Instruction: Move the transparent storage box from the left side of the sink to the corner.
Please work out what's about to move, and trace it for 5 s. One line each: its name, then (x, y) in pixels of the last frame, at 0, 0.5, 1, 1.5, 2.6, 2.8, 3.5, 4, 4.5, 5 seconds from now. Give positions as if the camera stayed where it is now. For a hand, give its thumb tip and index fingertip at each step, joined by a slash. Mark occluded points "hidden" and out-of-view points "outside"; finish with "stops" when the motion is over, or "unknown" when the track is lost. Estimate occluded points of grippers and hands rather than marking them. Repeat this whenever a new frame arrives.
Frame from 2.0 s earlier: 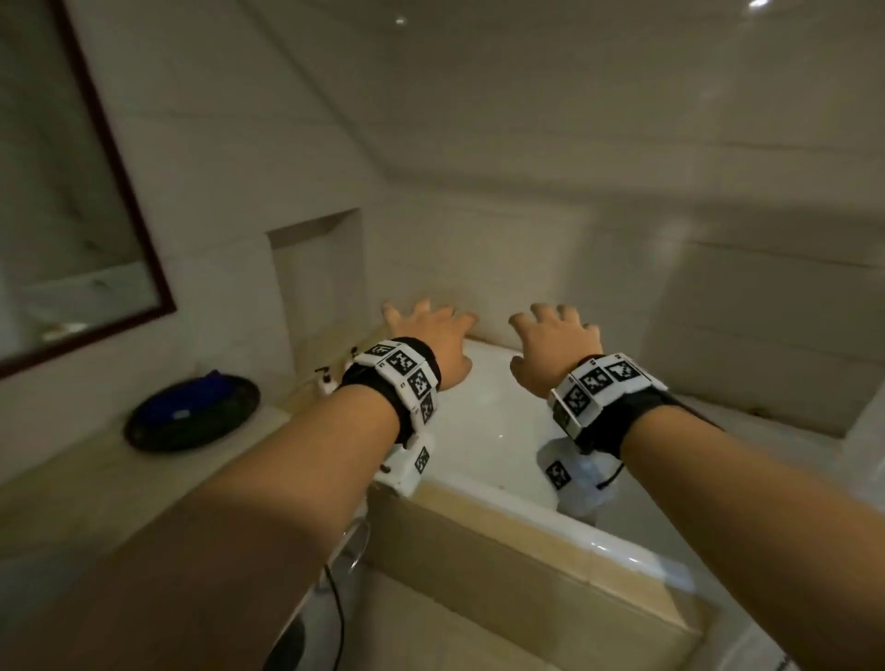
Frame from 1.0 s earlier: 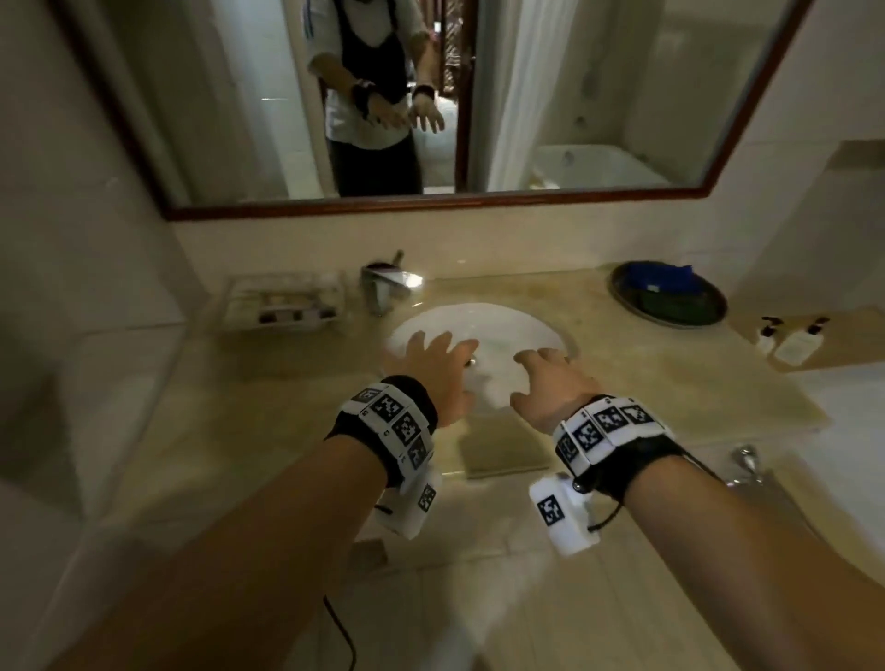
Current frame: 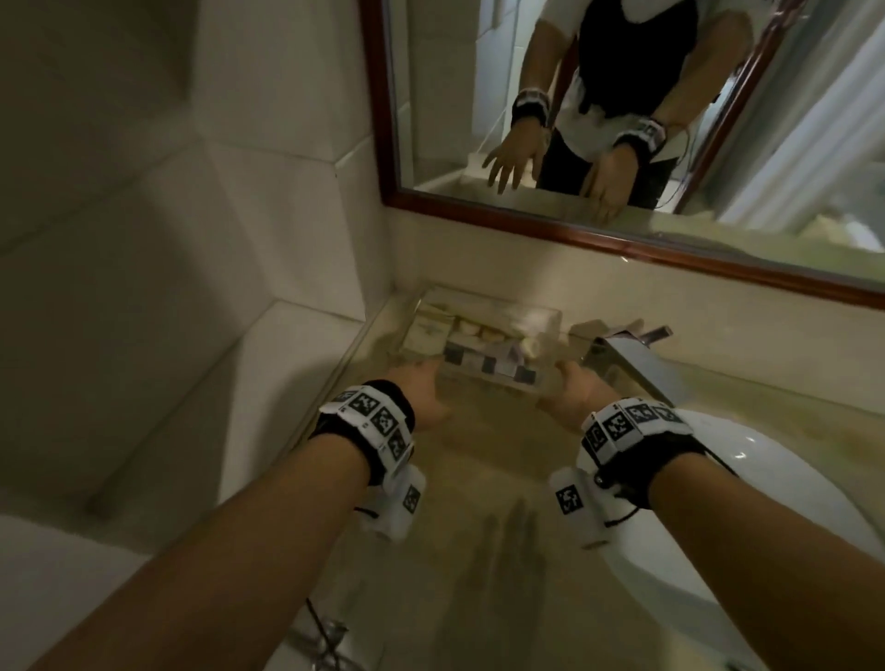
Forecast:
transparent storage box with toiletries: (481, 346) (481, 346) (481, 345) (476, 345) (361, 377) (327, 380) (263, 391) (250, 390) (243, 383) (255, 386)
left hand: (447, 408)/(439, 357) (423, 339)/(403, 311) (437, 338)/(419, 327) (436, 343)/(400, 320) (319, 405)/(277, 401) (289, 412)/(243, 417) (252, 419)/(195, 458) (242, 414)/(195, 461) (249, 403)/(143, 413) (334, 375)/(277, 333)
right hand: (541, 394)/(555, 379) (528, 367)/(553, 370) (525, 383)/(556, 389) (520, 364)/(546, 357) (427, 376)/(445, 353) (390, 369)/(411, 350) (298, 350)/(329, 333) (306, 357)/(314, 330) (276, 342)/(302, 322) (368, 357)/(386, 323)

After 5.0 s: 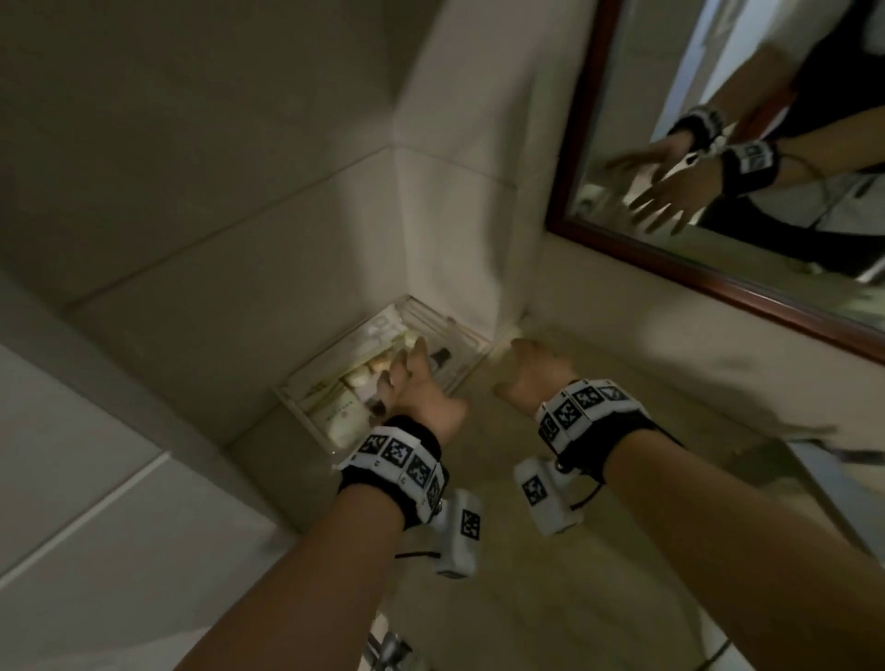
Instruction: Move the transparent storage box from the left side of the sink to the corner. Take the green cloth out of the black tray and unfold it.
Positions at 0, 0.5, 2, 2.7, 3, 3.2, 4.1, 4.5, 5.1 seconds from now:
left hand: (462, 396)/(418, 339) (556, 475)/(527, 389) unknown
right hand: (497, 385)/(520, 352) (576, 470)/(608, 410) unknown

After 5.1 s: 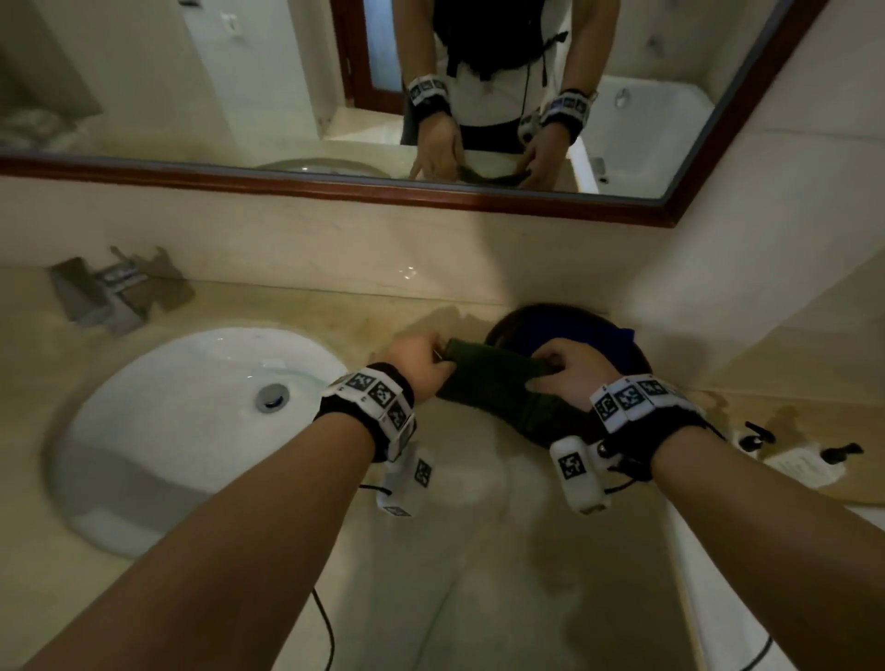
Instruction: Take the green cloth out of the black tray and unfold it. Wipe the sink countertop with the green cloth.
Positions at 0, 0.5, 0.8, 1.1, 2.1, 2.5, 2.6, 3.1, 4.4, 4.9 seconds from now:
dark green cloth: (498, 383) (235, 446) (47, 488) outside outside outside outside outside outside outside
left hand: (453, 361)/(445, 354) (167, 435)/(165, 425) outside outside outside outside outside outside outside outside
right hand: (528, 382)/(532, 362) (273, 444)/(281, 420) (84, 477)/(101, 448) outside outside outside outside outside outside/(27, 304) outside/(17, 299)

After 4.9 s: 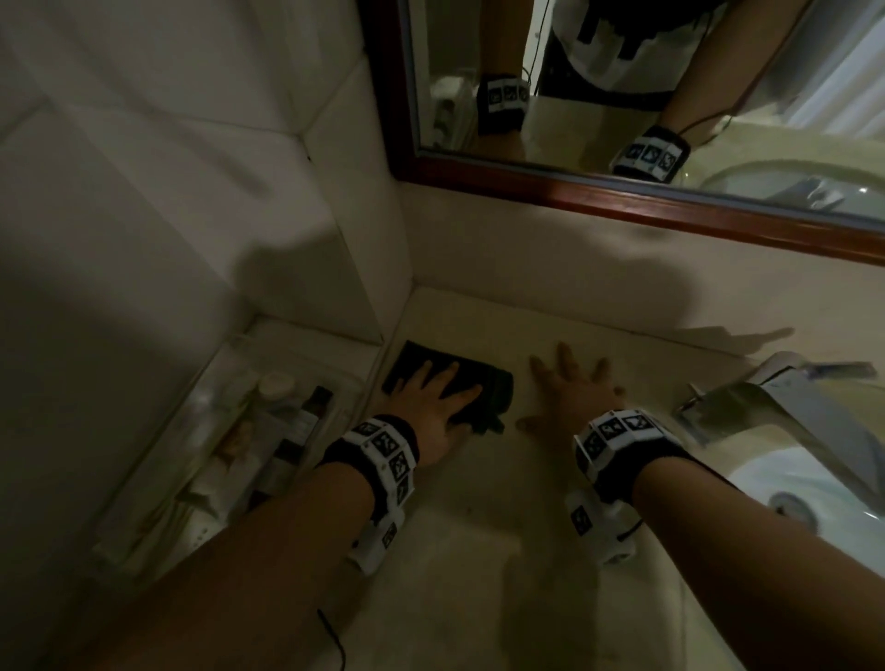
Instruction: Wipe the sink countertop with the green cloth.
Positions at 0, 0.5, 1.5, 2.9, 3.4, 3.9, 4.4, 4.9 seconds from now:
dark green cloth: (449, 386) (453, 328) (457, 342) (478, 350) (440, 358) (445, 407) (484, 398) (497, 364)
left hand: (468, 419)/(477, 382) (472, 338)/(477, 318) (486, 355)/(483, 323) (502, 368)/(505, 336) (468, 375)/(465, 339) (473, 427)/(473, 389) (515, 418)/(514, 382) (528, 386)/(526, 349)
right hand: (517, 424)/(533, 357) (515, 424)/(532, 356) (539, 429)/(554, 357) (540, 428)/(555, 356) (546, 439)/(562, 373) (547, 442)/(564, 374) (557, 447)/(577, 379) (556, 447)/(575, 378)

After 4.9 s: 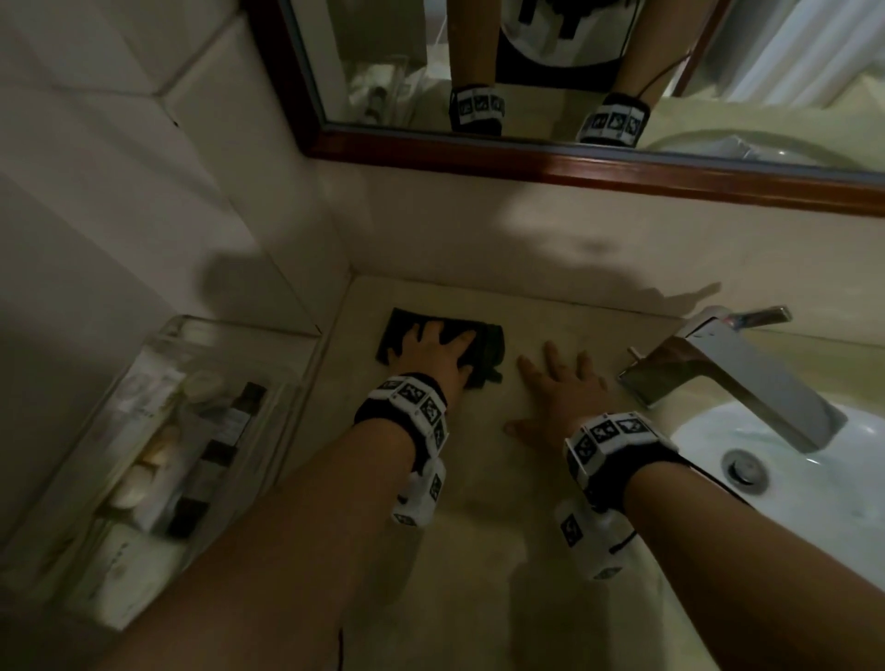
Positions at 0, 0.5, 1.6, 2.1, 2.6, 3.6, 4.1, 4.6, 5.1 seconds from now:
dark green cloth: (441, 346) (445, 356) (456, 412) (468, 364) (475, 385) (514, 388) (548, 369) (552, 385) (557, 372)
left hand: (473, 365)/(470, 329) (476, 374)/(475, 338) (485, 435)/(489, 394) (503, 381)/(501, 344) (503, 409)/(506, 369) (449, 407)/(438, 344) (479, 433)/(460, 352) (479, 434)/(460, 353) (482, 420)/(466, 348)
right hand: (504, 424)/(521, 353) (526, 416)/(541, 345) (532, 427)/(544, 351) (536, 448)/(547, 360) (539, 448)/(548, 362) (512, 427)/(486, 374) (540, 391)/(522, 352) (569, 413)/(517, 380) (510, 384)/(517, 346)

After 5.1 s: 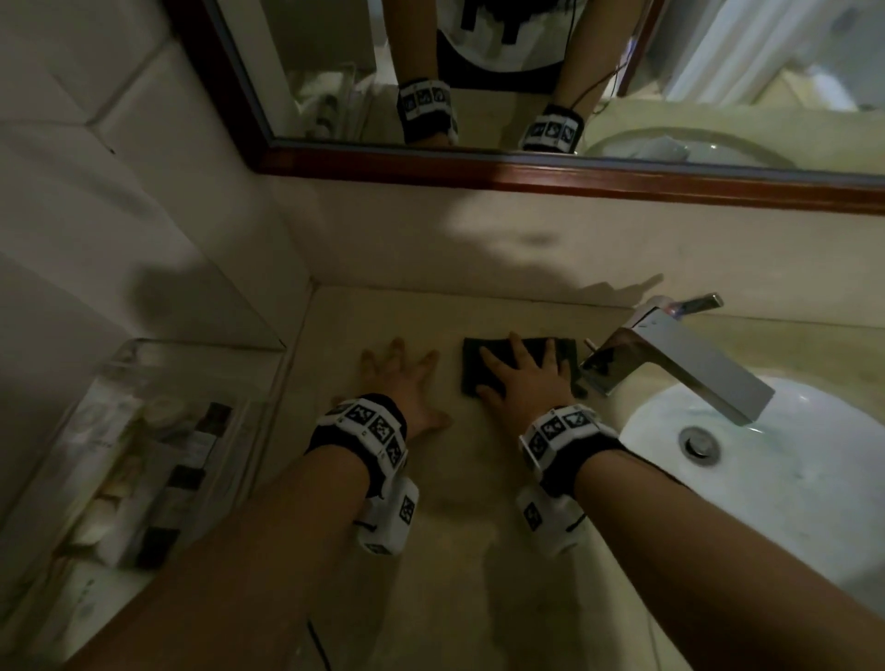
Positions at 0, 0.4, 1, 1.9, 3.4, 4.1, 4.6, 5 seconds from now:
dark green cloth: (520, 368) (524, 334) (529, 327) (534, 419) (569, 412) (529, 410) (484, 450) (521, 460)
left hand: (452, 420)/(432, 351) (452, 423)/(432, 351) (453, 421)/(432, 349) (455, 443)/(439, 368) (478, 459)/(463, 385) (417, 449)/(399, 387) (416, 449)/(400, 390) (434, 463)/(427, 401)
right hand: (476, 383)/(481, 345) (481, 348)/(490, 314) (495, 339)/(496, 315) (511, 449)/(496, 413) (533, 431)/(537, 392) (495, 436)/(493, 395) (451, 484)/(445, 437) (494, 486)/(484, 442)

